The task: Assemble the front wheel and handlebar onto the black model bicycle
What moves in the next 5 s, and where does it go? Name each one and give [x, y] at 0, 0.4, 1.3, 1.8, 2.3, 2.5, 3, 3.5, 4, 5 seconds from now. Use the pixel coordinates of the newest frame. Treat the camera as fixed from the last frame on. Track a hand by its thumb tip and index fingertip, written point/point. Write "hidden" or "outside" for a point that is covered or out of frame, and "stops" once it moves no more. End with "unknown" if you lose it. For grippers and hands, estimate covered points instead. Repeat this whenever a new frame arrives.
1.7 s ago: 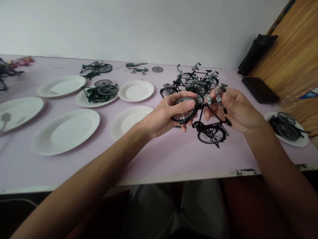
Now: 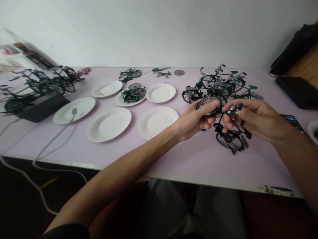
black model bicycle: [224, 123] [208, 109] [206, 99] [211, 90] [209, 97] [210, 102] [205, 108] [209, 109] [209, 109] [197, 143]
small black screwdriver: [190, 125] [190, 125] [190, 125] [190, 125] [190, 125] [190, 125] [204, 131] [224, 140] [240, 145] [230, 122]
left hand: [220, 100]/[218, 110] [198, 86]/[200, 93] [202, 98]/[196, 100] [204, 93]/[197, 96] [194, 98]/[194, 99] [191, 102]/[192, 100] [190, 129]/[189, 131] [229, 141]/[234, 140] [236, 135]/[236, 134] [211, 139]/[217, 133]
right hand: [236, 109]/[224, 110] [215, 122]/[213, 111] [223, 112]/[225, 103] [229, 99]/[220, 100] [220, 114]/[220, 108] [221, 117]/[223, 110] [221, 124]/[223, 111] [237, 143]/[237, 137] [237, 147]/[234, 139] [227, 127]/[227, 112]

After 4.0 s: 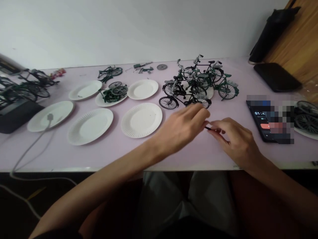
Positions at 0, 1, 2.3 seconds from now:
black model bicycle: [185, 99] [177, 133] [176, 134]
small black screwdriver: [213, 129] [198, 107] [188, 113]
left hand: [208, 121]/[208, 120] [189, 128]/[197, 122] [188, 125]/[195, 123]
right hand: [213, 132]/[207, 124] [201, 114]/[198, 100] [198, 118]/[194, 103]

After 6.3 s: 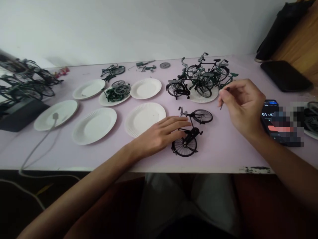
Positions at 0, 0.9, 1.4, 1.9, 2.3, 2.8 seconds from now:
small black screwdriver: [224, 99] [193, 128] [192, 127] [188, 128] [192, 130] [195, 130]
left hand: [177, 134]/[187, 136] [187, 152]/[190, 136] stops
right hand: [220, 92]/[223, 93] [193, 130]/[189, 128] [193, 129]/[187, 127] [193, 129]/[180, 126] [192, 132]/[186, 130] [193, 133]/[190, 130]

